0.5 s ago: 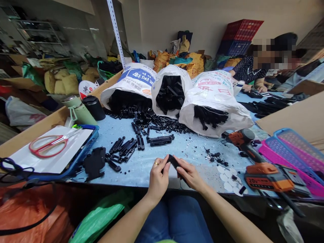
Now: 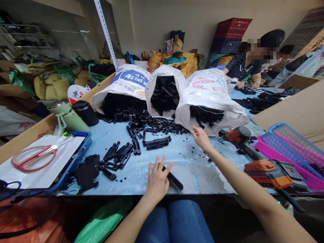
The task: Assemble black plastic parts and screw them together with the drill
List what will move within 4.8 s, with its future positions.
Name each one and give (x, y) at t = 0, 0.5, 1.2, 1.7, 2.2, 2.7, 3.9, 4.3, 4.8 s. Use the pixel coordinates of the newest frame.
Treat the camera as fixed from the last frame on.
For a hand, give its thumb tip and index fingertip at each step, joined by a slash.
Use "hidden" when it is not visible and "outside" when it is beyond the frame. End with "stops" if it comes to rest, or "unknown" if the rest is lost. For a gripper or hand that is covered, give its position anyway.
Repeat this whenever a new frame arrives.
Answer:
black plastic channel bar: (173, 179) (168, 174) (160, 178) (168, 174) (168, 174) (168, 174) (169, 177) (179, 200) (162, 158)
forked black plastic arm: hidden (200, 133) (185, 183) (189, 182) (194, 182) (194, 182) (186, 181) (189, 203) (169, 159)
left hand: (166, 176)/(174, 164) (167, 177)/(171, 168) (182, 194)/(175, 175) (178, 152)/(176, 146) (173, 130)/(171, 129) (155, 168)/(153, 171) (182, 188)/(179, 175) (173, 186)/(170, 191) (170, 165)/(167, 151)
right hand: (192, 133)/(192, 129) (198, 135)/(198, 134) (189, 188)/(193, 183) (194, 187)/(195, 181) (183, 134)/(181, 131) (186, 157)/(185, 156) (186, 187)/(180, 176) (197, 201)/(195, 195) (160, 125)/(159, 122)

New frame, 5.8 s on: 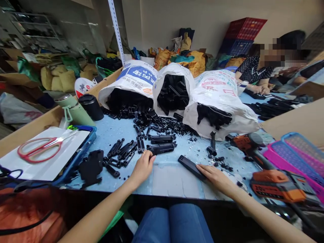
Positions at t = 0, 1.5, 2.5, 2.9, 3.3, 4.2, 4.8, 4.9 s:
black plastic channel bar: (192, 168) (180, 180) (162, 178) (161, 179) (172, 175) stops
short black plastic link: (151, 155) (171, 170) hidden hidden (159, 192) (159, 190) (159, 189) (160, 193)
forked black plastic arm: (213, 141) (213, 141) (189, 188) (190, 186) (195, 183) stops
left hand: (154, 155)/(153, 158) (171, 175)/(175, 166) (186, 200)/(180, 175) (184, 193)/(179, 179) (189, 137)/(189, 138) (156, 177)/(160, 171) (154, 181)/(160, 174) (159, 184)/(163, 174)
right hand: (209, 175)/(197, 167) (179, 178)/(174, 164) (190, 193)/(192, 188) (191, 189)/(194, 184) (197, 142)/(196, 139) (186, 175)/(185, 178) (186, 175)/(183, 178) (187, 176)/(181, 175)

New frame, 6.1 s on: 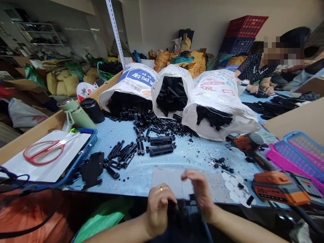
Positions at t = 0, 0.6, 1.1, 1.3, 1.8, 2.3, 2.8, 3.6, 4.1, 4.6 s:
black plastic channel bar: (178, 213) (162, 152) (159, 152) stops
forked black plastic arm: (192, 213) (165, 148) (159, 149) stops
black plastic channel bar: (178, 117) (177, 135) (177, 159) (186, 173) (181, 177) (177, 176) (177, 177) (167, 177) (164, 181) (176, 176)
short black plastic link: hidden hidden (149, 133) (151, 153) (168, 168) (170, 162) hidden hidden hidden (167, 187)
forked black plastic arm: hidden hidden hidden hidden hidden hidden hidden (199, 158) (185, 186) (190, 184)
left hand: (167, 208)/(182, 206) (162, 144)/(160, 136) (151, 133)/(150, 134) (154, 152)/(153, 155) (170, 173)/(172, 163) (170, 166)/(173, 156) (171, 175)/(181, 171) (175, 179)/(178, 172) (182, 192)/(178, 178) (191, 152)/(195, 144)

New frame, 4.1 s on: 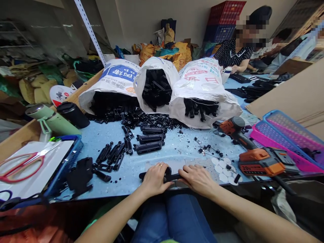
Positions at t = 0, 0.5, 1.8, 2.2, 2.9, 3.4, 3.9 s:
black plastic channel bar: (154, 175) (166, 168) (166, 168) (166, 168) (162, 169) (158, 170) (163, 171)
forked black plastic arm: (177, 177) (182, 174) (193, 174) stops
left hand: (173, 183)/(169, 170) (180, 143)/(183, 135) (221, 151)/(223, 154) (162, 152)/(161, 146) (149, 170)/(152, 164) (149, 174)/(151, 164) (157, 180)/(155, 185)
right hand: (180, 180)/(183, 176) (184, 176)/(185, 172) (244, 185)/(241, 180) (204, 162)/(202, 159) (178, 171)/(173, 167) (162, 176)/(155, 165) (160, 174)/(147, 166)

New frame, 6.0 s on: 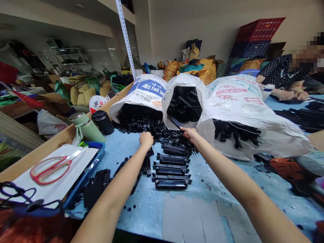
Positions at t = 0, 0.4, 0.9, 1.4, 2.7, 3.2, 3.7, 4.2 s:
black plastic channel bar: hidden (208, 205) (203, 211) (204, 212) (198, 217) (199, 222) (195, 219) (195, 226)
short black plastic link: (147, 128) (150, 168) (170, 210) (176, 223) (184, 228) (183, 215) (185, 209) (194, 242)
left hand: (152, 135)/(149, 135) (155, 166)/(153, 163) (171, 213)/(173, 211) (177, 219)/(183, 218) (181, 235)/(186, 222) (184, 218)/(186, 201) (184, 218)/(185, 198) (182, 220)/(183, 199)

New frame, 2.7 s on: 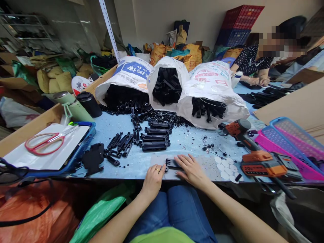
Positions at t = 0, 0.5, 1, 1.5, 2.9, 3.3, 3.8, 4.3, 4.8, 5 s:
black plastic channel bar: (175, 164) (174, 163) (171, 158) (171, 164) (165, 166) (163, 167) (162, 165) (172, 162) stops
short black plastic link: (165, 169) (163, 157) (163, 150) (168, 165) stops
forked black plastic arm: hidden hidden hidden hidden (192, 165) (183, 174) (182, 168) (192, 169) stops
small silver screw: hidden hidden hidden hidden hidden hidden hidden hidden (171, 140) (157, 158)
left hand: (163, 173)/(166, 166) (164, 159)/(166, 151) (163, 155)/(164, 146) (163, 163)/(164, 152) (181, 174)/(183, 162) (182, 182)/(178, 165) (178, 173)/(176, 163) (183, 125)/(183, 125) (173, 140)/(174, 138) (156, 156)/(156, 154)
right hand: (179, 172)/(175, 160) (173, 157)/(169, 149) (169, 162)/(169, 148) (185, 129)/(185, 124) (190, 176)/(187, 171) (187, 177)/(191, 174) (185, 170)/(189, 167) (193, 169)/(196, 166) (187, 127)/(185, 125) (188, 135)/(187, 132)

